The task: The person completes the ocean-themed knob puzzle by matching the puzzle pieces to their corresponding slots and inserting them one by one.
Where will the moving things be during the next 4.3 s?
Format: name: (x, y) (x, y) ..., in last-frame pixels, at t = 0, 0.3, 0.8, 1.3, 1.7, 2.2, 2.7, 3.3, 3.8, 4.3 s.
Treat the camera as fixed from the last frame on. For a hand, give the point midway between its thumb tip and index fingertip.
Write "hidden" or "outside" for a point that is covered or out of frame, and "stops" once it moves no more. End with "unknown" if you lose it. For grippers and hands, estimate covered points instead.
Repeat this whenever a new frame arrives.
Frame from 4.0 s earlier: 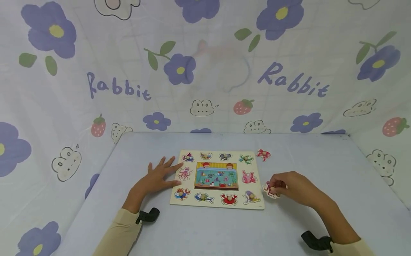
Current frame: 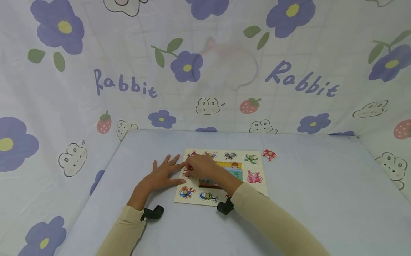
right hand: (192, 169) (193, 167) (209, 163) (231, 158) (247, 153) (256, 146) (265, 150) (268, 153) (272, 154) (274, 155)

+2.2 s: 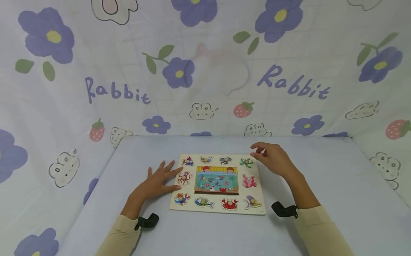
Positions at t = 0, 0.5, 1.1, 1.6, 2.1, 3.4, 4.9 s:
red fish puzzle piece: (265, 157) (266, 156) (267, 158) (270, 159) (271, 161) (264, 168) (250, 179)
right hand: (250, 150) (260, 153) (263, 156) (268, 156) (270, 158) (262, 166) (248, 177)

